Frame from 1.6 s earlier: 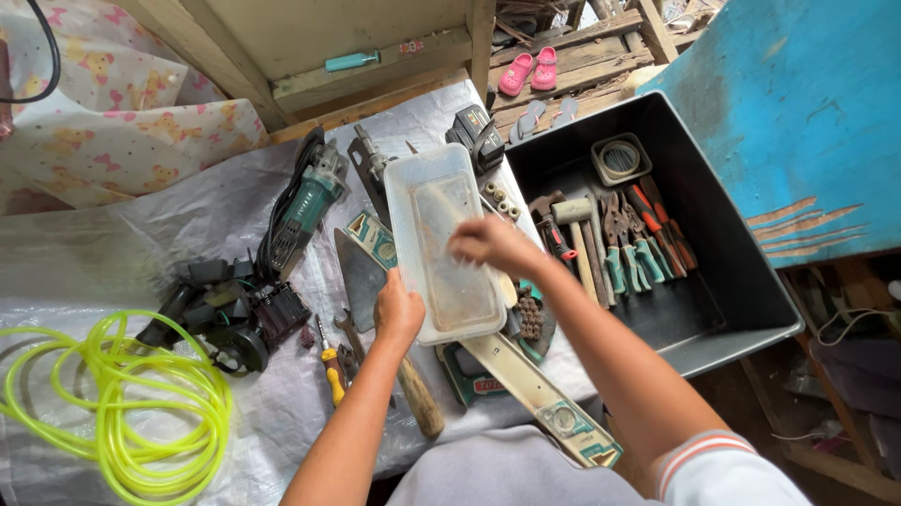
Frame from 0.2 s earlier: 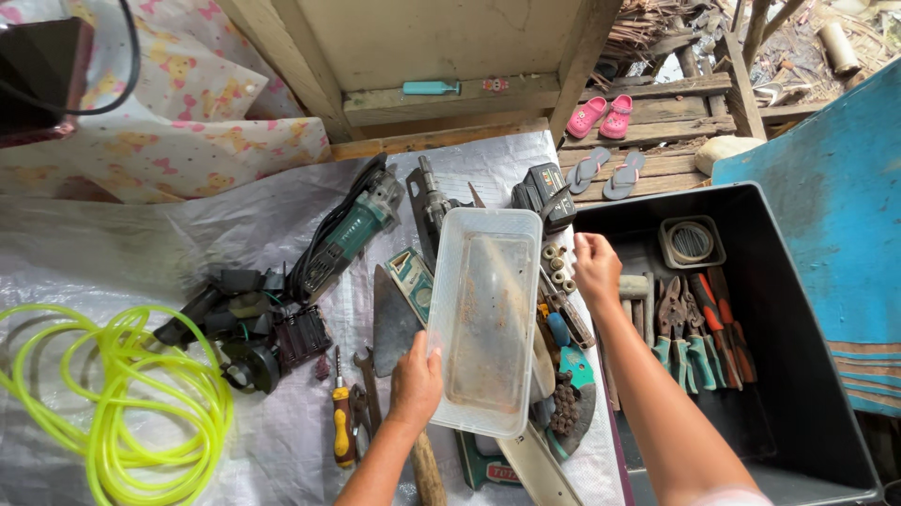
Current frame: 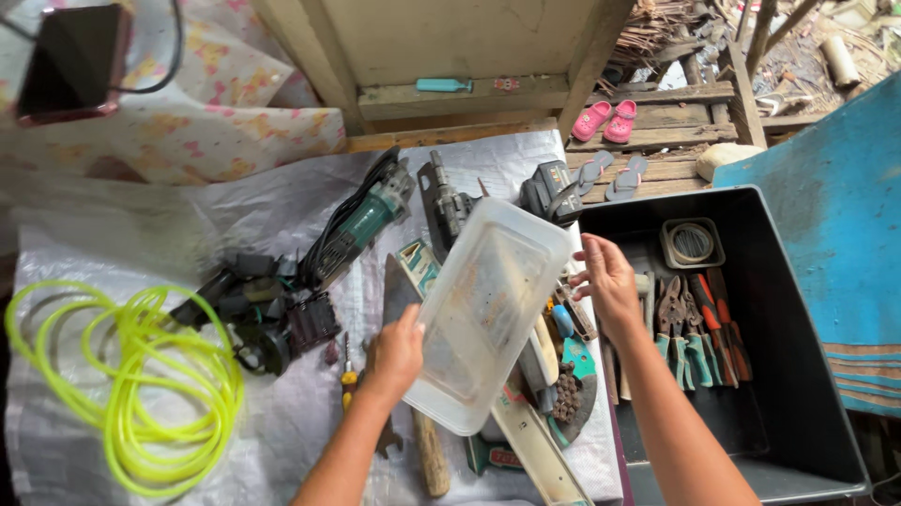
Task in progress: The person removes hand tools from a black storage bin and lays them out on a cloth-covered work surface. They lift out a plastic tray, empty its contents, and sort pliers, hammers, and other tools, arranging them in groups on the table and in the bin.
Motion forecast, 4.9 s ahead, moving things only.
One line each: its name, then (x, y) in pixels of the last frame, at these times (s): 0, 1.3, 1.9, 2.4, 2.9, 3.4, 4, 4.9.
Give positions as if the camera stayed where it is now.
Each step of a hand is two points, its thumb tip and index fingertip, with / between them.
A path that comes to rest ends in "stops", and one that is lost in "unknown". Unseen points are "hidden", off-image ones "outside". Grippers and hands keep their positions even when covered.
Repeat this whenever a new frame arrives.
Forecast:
clear plastic tray: (486, 315) (438, 235) (536, 136) (531, 151) (516, 134) stops
left hand: (422, 325)/(418, 311) (350, 279)/(338, 254) (450, 179)/(445, 146) (452, 182)/(447, 152) (460, 180)/(431, 147) (490, 269)/(462, 223) (495, 353)/(466, 300) (568, 367)/(540, 307)
right hand: (587, 248)/(578, 241) (550, 220)/(551, 230) (632, 148)/(625, 147) (605, 164)/(609, 159) (587, 165)/(622, 146) (517, 266)/(545, 228) (518, 344)/(544, 305) (567, 369)/(604, 332)

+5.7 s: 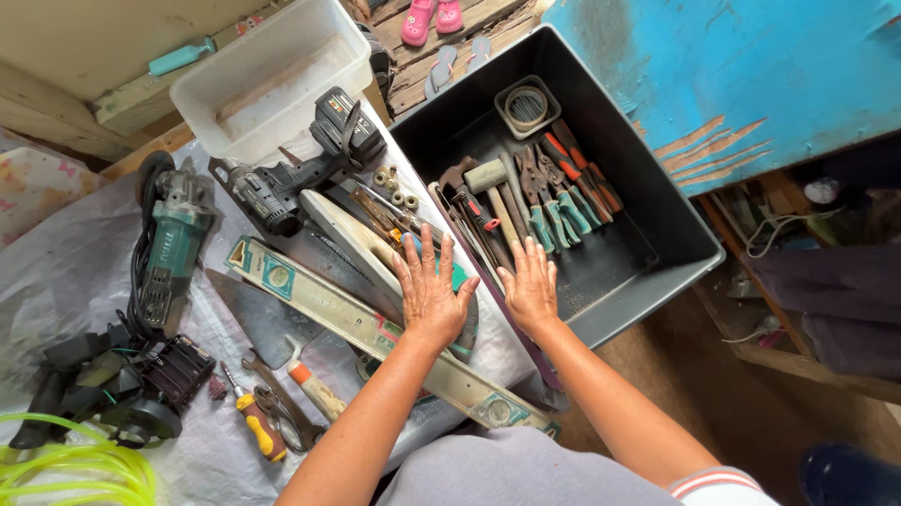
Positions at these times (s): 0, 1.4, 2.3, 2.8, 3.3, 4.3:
metal frame hacksaw: (476, 253) (489, 244) (516, 212) (499, 215) (394, 270) (334, 325)
left hand: (478, 279)/(447, 235) (474, 254)/(441, 218) (493, 258)/(469, 230) (469, 245)/(459, 227) (370, 294)/(369, 287) (314, 352)/(311, 344)
right hand: (501, 271)/(517, 241) (503, 244)/(498, 247) (546, 198)/(536, 206) (541, 189)/(524, 197) (432, 233)/(426, 237) (356, 297)/(354, 279)

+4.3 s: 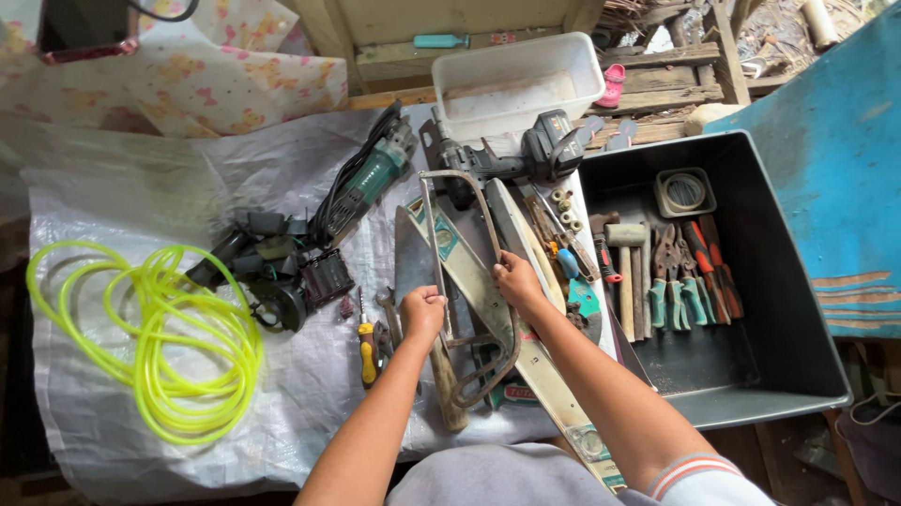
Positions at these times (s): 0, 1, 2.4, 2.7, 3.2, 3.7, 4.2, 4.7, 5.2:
metal frame hacksaw: (469, 281) (473, 247) stops
steel try square: hidden hidden hidden (644, 312) (616, 310) (648, 279) (712, 212) (587, 213) (527, 229)
left hand: (442, 297)/(440, 290) (474, 249)/(441, 216) (603, 290)/(589, 240) (629, 292)/(620, 245) (635, 285)/(625, 241) (630, 282)/(618, 238) (610, 271)/(589, 230) (517, 263)/(487, 230) (493, 273)/(462, 241)
right hand: (495, 267)/(496, 253) (499, 256)/(520, 222) (629, 283)/(665, 259) (641, 313)/(669, 296) (611, 353)/(615, 345) (648, 325)/(650, 322) (705, 266)/(698, 267) (603, 258)/(596, 257) (539, 262)/(541, 259)

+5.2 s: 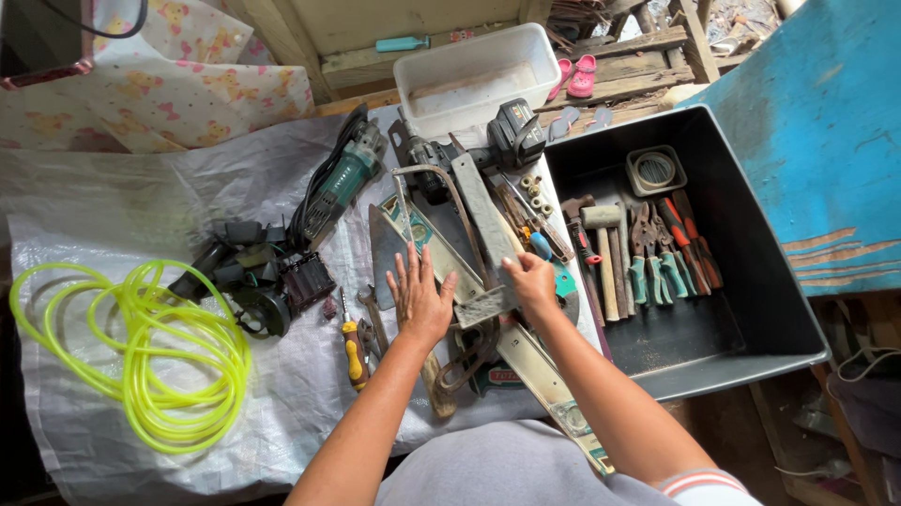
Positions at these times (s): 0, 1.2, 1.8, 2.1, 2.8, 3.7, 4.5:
left hand: (453, 274)/(421, 245) (488, 261)/(462, 224) (544, 258)/(525, 216) (580, 262)/(564, 222) (593, 249)/(579, 215) (595, 241)/(579, 212) (597, 241)/(582, 209)
right hand: (503, 259)/(507, 257) (495, 248)/(513, 215) (583, 254)/(614, 232) (622, 273)/(650, 259) (574, 278)/(591, 265) (562, 264)/(571, 257) (569, 261)/(569, 261)

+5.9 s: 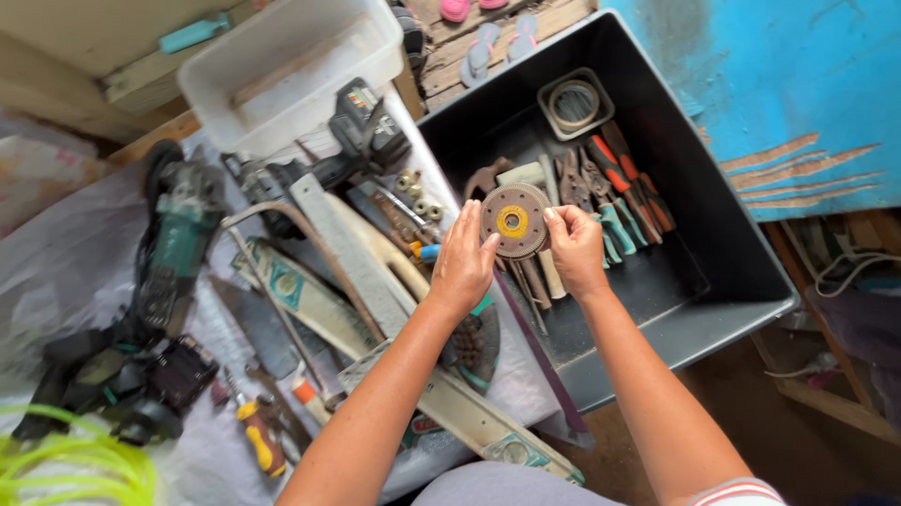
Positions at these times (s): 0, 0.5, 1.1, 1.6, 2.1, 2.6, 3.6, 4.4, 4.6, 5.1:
cutting disc with yellow center: (512, 221) (411, 249) (319, 232) (316, 222) (302, 220) (302, 216) (292, 209) stops
left hand: (496, 236)/(474, 199) (392, 265)/(375, 239) (299, 249)/(282, 229) (299, 248)/(273, 234) (290, 249)/(242, 230) (300, 243)/(263, 220) (406, 229)/(363, 187) (501, 241)/(475, 200) (496, 239)/(471, 199) (492, 233)/(464, 194)
right hand: (546, 210)/(540, 218) (442, 228)/(440, 236) (339, 207)/(343, 201) (343, 204)/(350, 188) (335, 217)/(339, 195) (327, 243)/(331, 203) (419, 212)/(428, 167) (512, 258)/(528, 208) (505, 276)/(511, 228) (491, 258)/(493, 244)

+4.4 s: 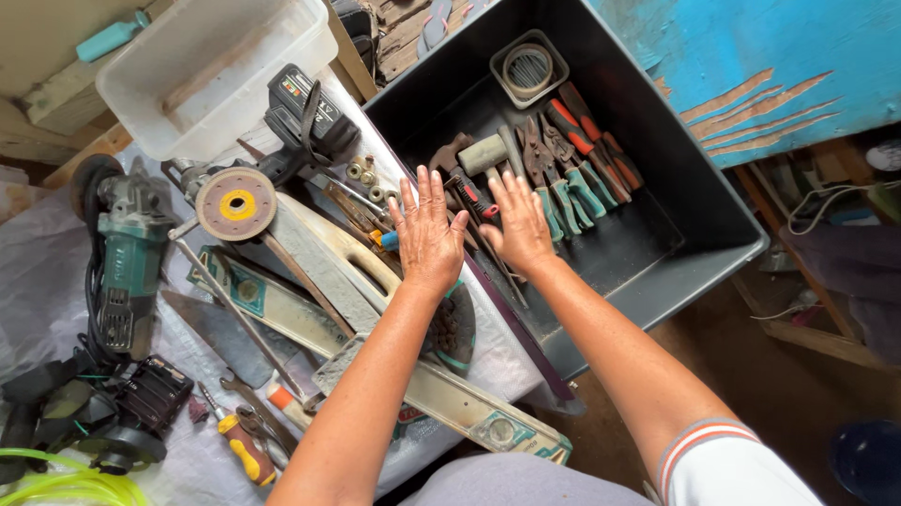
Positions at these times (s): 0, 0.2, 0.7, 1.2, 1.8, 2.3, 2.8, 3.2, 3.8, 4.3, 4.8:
dark brown grinding disc: hidden hidden (462, 227) (477, 208) (477, 227) (467, 222) (496, 201) (387, 187) (254, 212) (252, 211) (242, 211)
left hand: (467, 213)/(434, 172) (461, 212)/(430, 172) (456, 206)/(422, 167) (447, 208)/(415, 172) (425, 217)/(397, 183) (439, 218)/(411, 178) (457, 208)/(429, 170) (376, 202)/(345, 172) (235, 227)/(211, 213) (235, 227)/(208, 217) (216, 222)/(184, 214)
right hand: (483, 231)/(493, 177) (478, 252)/(480, 200) (463, 234)/(464, 219) (490, 207)/(490, 199) (488, 224)/(493, 217) (473, 230)/(477, 223) (505, 205)/(511, 200) (405, 193)/(411, 181) (274, 201)/(282, 186) stops

